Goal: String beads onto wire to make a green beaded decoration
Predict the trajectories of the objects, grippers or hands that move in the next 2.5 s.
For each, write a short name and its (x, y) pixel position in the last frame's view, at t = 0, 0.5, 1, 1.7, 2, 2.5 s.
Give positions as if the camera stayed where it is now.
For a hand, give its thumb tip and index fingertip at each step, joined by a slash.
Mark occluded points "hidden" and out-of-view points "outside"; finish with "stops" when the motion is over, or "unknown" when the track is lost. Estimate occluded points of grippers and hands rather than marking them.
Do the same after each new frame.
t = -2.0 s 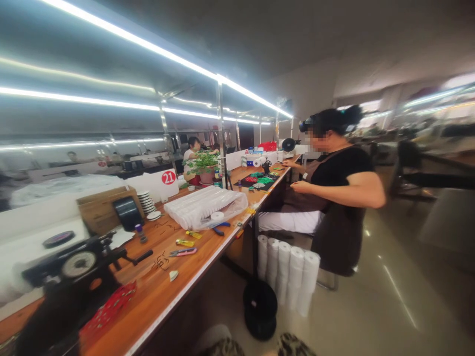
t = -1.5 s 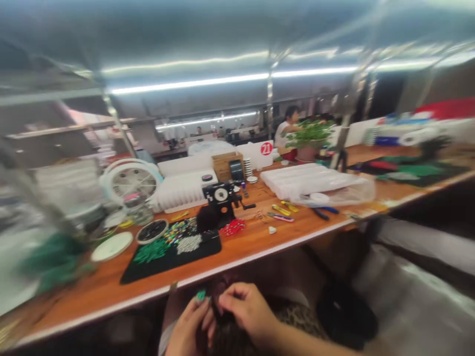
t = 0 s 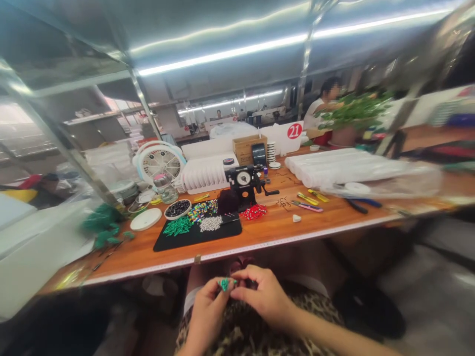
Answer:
left hand: (237, 283)/(235, 289) (219, 274)/(215, 285) (234, 284)/(232, 291) (229, 282)/(222, 301) (230, 283)/(222, 305) (228, 283)/(221, 306)
right hand: (232, 290)/(230, 283) (238, 296)/(238, 306) (237, 276)/(238, 288) (239, 273)/(234, 284) stops

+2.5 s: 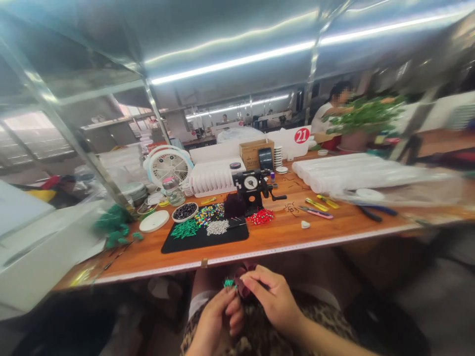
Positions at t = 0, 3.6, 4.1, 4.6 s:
wire strung with green beads: (237, 282) (244, 285) (273, 280) (282, 295)
left hand: (236, 287)/(229, 311) (210, 263)/(204, 272) (165, 260)/(156, 280) (199, 264)/(193, 280)
right hand: (246, 278)/(240, 288) (262, 292)/(264, 298) (287, 294)/(279, 286) (291, 310)/(282, 293)

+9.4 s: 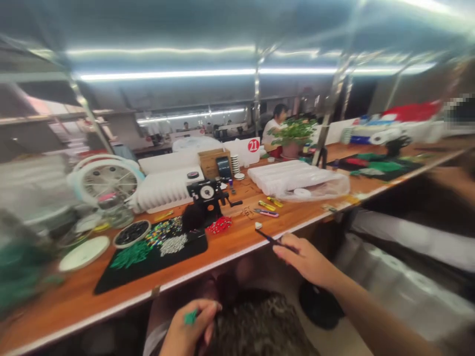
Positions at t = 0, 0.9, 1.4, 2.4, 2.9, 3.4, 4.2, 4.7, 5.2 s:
blue-handled pliers: (270, 239) (227, 298) (224, 306) (292, 199) (296, 214) stops
left hand: (217, 304)/(206, 338) (198, 318)/(196, 342) (204, 328)/(204, 344) (207, 316)/(212, 340) (205, 320)/(192, 353) (152, 303)/(154, 326) outside/(212, 354) (107, 296)/(107, 317) (87, 240)/(89, 255)
right hand: (275, 246)/(281, 260) (230, 306)/(234, 324) (220, 323)/(217, 325) (275, 210)/(280, 211) (216, 340)/(222, 349) (213, 332)/(224, 343) (200, 353)/outside (235, 291)/(244, 307) (223, 307)/(234, 322)

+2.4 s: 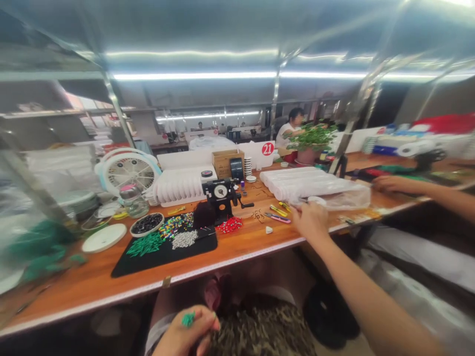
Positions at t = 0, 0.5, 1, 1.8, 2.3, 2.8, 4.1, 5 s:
blue-handled pliers: (306, 203) (309, 218) stops
left hand: (217, 307)/(219, 330) (213, 310)/(199, 339) (165, 288)/(165, 309) (201, 351)/(216, 344) (124, 275)/(123, 295) (109, 223)/(109, 237) (196, 285)/(195, 300) (142, 274)/(157, 289)
right hand: (286, 213)/(292, 214) (222, 331)/(227, 341) (220, 323)/(230, 335) (207, 341)/(224, 353) (245, 287)/(252, 304) (231, 301)/(240, 317) (249, 235)/(246, 242) (223, 276)/(226, 288)

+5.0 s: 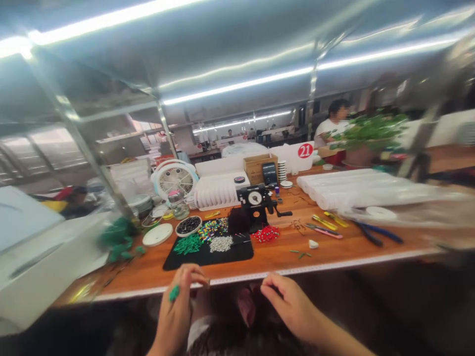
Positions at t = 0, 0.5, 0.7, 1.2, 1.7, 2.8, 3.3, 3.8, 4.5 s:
left hand: (190, 268)/(202, 284) (193, 224)/(190, 225) (195, 218)/(191, 219) (253, 264)/(248, 276) (212, 233)/(215, 241) (208, 229)/(206, 235) (245, 249)/(244, 252) (244, 248)/(245, 251) (243, 249)/(242, 253)
right hand: (263, 285)/(266, 299) (254, 264)/(255, 274) (258, 262)/(257, 270) (263, 256)/(259, 257) (254, 265)/(259, 275) (247, 258)/(251, 265) (249, 250)/(246, 257) (249, 252)/(248, 262) (248, 257)/(249, 266)

